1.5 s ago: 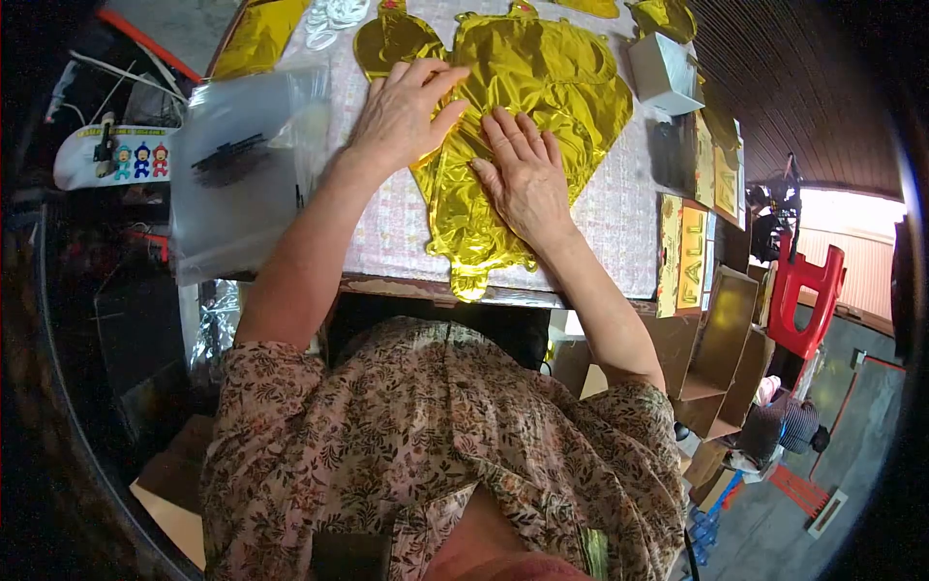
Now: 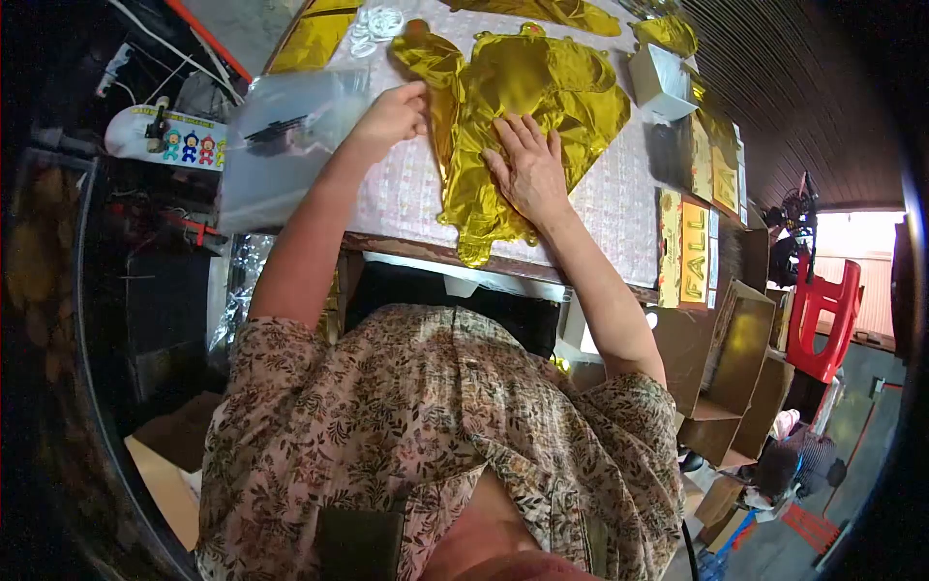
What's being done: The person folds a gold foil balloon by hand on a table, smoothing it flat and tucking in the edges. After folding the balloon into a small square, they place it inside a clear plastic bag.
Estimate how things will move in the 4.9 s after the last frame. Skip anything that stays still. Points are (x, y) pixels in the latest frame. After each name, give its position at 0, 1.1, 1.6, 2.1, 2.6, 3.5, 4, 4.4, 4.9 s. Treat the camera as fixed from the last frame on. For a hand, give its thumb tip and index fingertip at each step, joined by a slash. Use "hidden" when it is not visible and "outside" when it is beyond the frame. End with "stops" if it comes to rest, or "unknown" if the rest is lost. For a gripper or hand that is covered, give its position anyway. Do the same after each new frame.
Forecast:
gold foil balloon: (505, 122) (520, 126) (507, 126) (505, 132) (521, 123) (532, 123) (525, 140) stops
left hand: (421, 105)/(435, 100) (484, 89)/(501, 70) (487, 105)/(496, 77) (491, 113)/(493, 76) (492, 101)/(499, 69) (537, 92)/(551, 67) (537, 94)/(549, 69) (537, 95)/(539, 73) (538, 95)/(533, 76)
right hand: (489, 153)/(502, 120) (488, 153)/(502, 120) (480, 161)/(457, 130) (462, 232)/(436, 201) (480, 189)/(466, 150) (484, 184)/(477, 143) (598, 79)/(617, 89) (584, 44)/(575, 37) (570, 98)/(552, 76)

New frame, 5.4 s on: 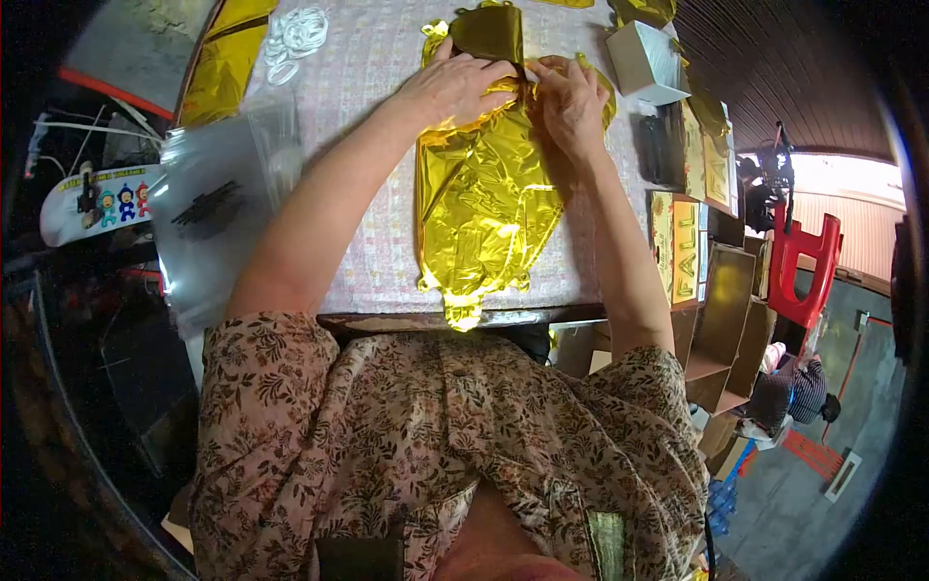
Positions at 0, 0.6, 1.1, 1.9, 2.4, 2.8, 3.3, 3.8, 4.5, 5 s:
left hand: (510, 99)/(506, 71) (508, 99)/(510, 76) (510, 101)/(514, 83) (514, 69)/(524, 48) (508, 91)/(507, 72) (507, 91)/(507, 72) (507, 92)/(506, 73) (506, 93)/(505, 73) (505, 91)/(502, 71) (508, 91)/(509, 74)
right hand: (550, 87)/(528, 66) (545, 95)/(521, 71) (539, 95)/(519, 76) (535, 94)/(518, 72) (534, 65)/(514, 48) (530, 35)/(529, 26) (551, 119)/(561, 88) (552, 121)/(564, 92) (547, 130)/(552, 104) (433, 292)/(402, 249)

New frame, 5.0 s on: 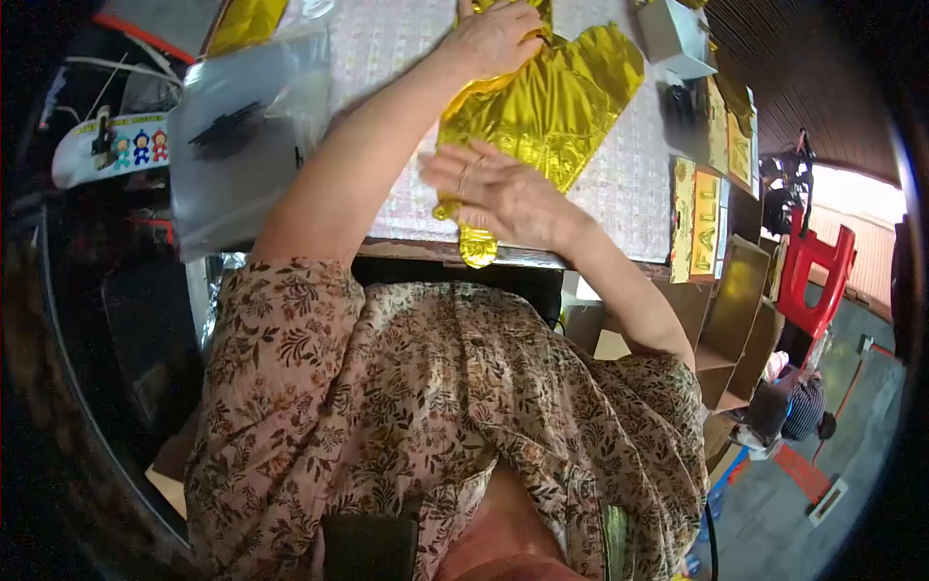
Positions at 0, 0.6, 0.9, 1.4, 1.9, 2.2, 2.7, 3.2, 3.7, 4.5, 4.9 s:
gold foil balloon: (520, 102) (517, 98) (522, 101) (513, 98) (505, 98) (500, 95) (495, 91) (490, 93) (491, 95) (500, 101) (499, 102)
left hand: (540, 40)/(541, 26) (536, 40)/(538, 22) (537, 40)/(536, 20) (515, 45)/(540, 23) (525, 51)/(536, 21) (526, 46)/(542, 13) outside (557, 25)/(553, 9) (552, 29)/(553, 8) (553, 35)/(546, 10) (554, 37)/(547, 11)
right hand: (451, 219)/(423, 173) (561, 78)/(582, 48) (615, 96)/(638, 105) (613, 30)/outside (529, 67)/(553, 40) (521, 65)/(544, 37) (517, 64)/(547, 39) unknown

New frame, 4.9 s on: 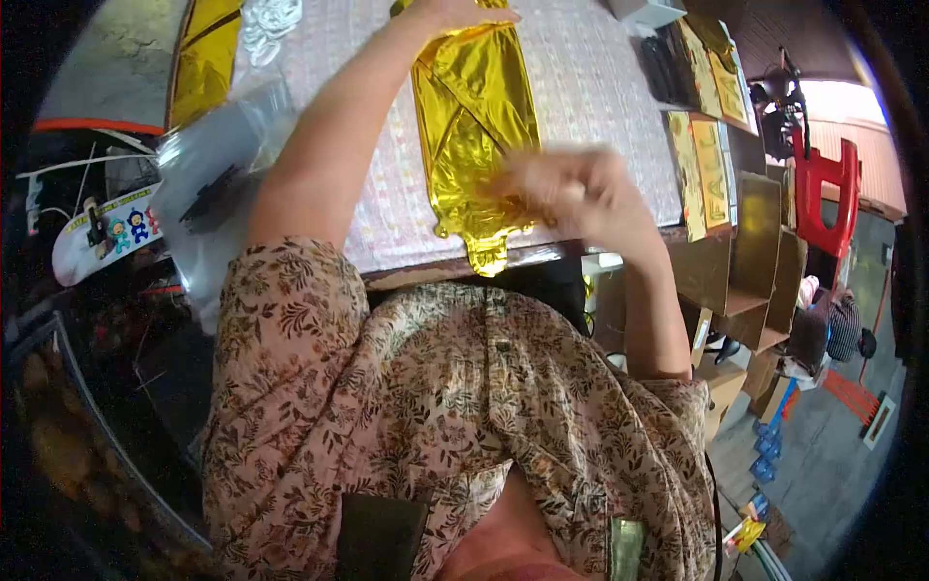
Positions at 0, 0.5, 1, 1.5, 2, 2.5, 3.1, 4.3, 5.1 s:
left hand: (512, 18)/outside (514, 19)/outside outside outside outside outside outside (511, 29)/outside (511, 21)/outside
right hand: (520, 178)/(499, 151) (441, 78)/(486, 30) (441, 77)/(486, 32) (440, 76)/(486, 31) (442, 75)/(491, 30) (452, 74)/(491, 27) (447, 78)/(453, 33) (428, 163)/(402, 115) (523, 79)/(501, 60)

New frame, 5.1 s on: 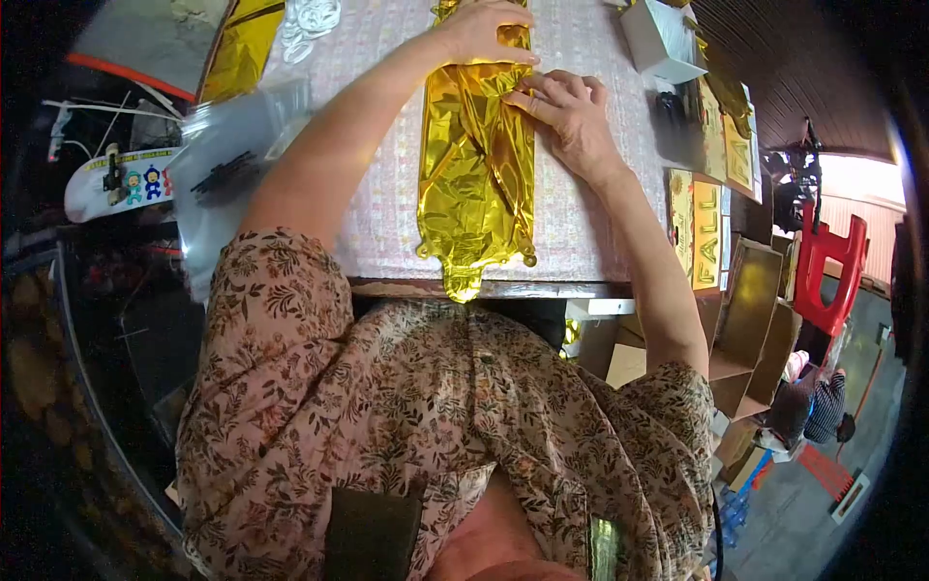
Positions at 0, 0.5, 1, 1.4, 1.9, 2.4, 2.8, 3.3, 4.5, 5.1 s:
gold foil balloon: (478, 123) (481, 120) (470, 116) (488, 51) (480, 48) stops
left hand: (530, 60)/(529, 25) (418, 114)/(469, 96) (439, 110)/(473, 93) (456, 55)/(444, 71) (449, 74)/(441, 84) (435, 89)/(416, 93) (434, 87)/(410, 97) (437, 93)/(416, 96) (435, 97)/(418, 101) (436, 96)/(423, 101)
right hand: (531, 118)/(512, 97) (533, 113)/(510, 94) (544, 114)/(516, 89) (526, 103)/(524, 87) (517, 94)/(528, 82) (511, 90)/(528, 84) (516, 58)/(533, 66) (511, 5)/(517, 16) (509, 6)/(519, 17) outside/(512, 3)

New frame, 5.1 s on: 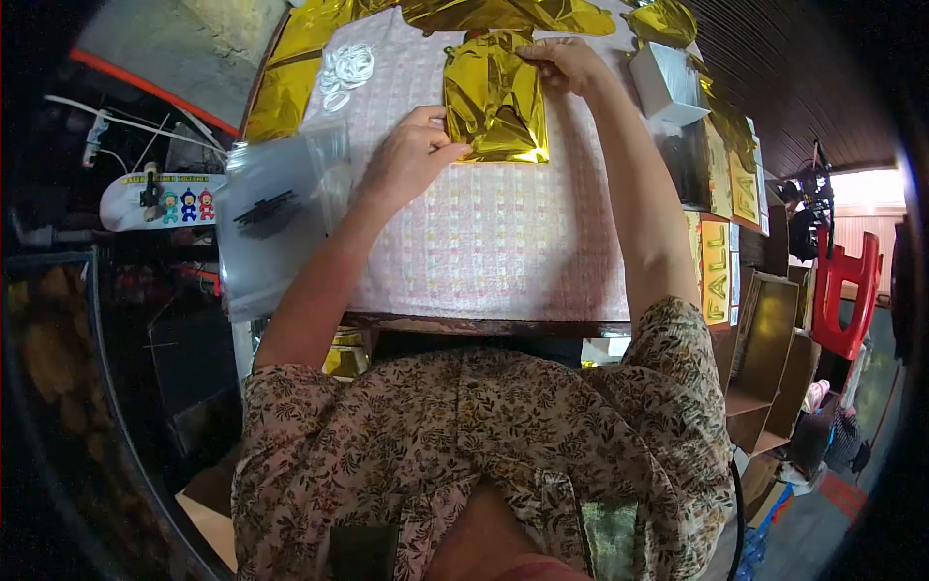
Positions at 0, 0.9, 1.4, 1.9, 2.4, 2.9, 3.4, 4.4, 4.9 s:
left hand: (462, 150)/(450, 153) (462, 150)/(446, 155) (461, 150)/(448, 155) (461, 151)/(447, 150) (460, 146)/(449, 146) (535, 55)/(539, 41) (543, 68)/(541, 51) (449, 136)/(429, 104) (463, 93)/(449, 89)
right hand: (517, 45)/(529, 57) (527, 80)/(533, 86) (526, 52)/(530, 61) (520, 89)/(537, 58) (489, 133)/(526, 93) stops

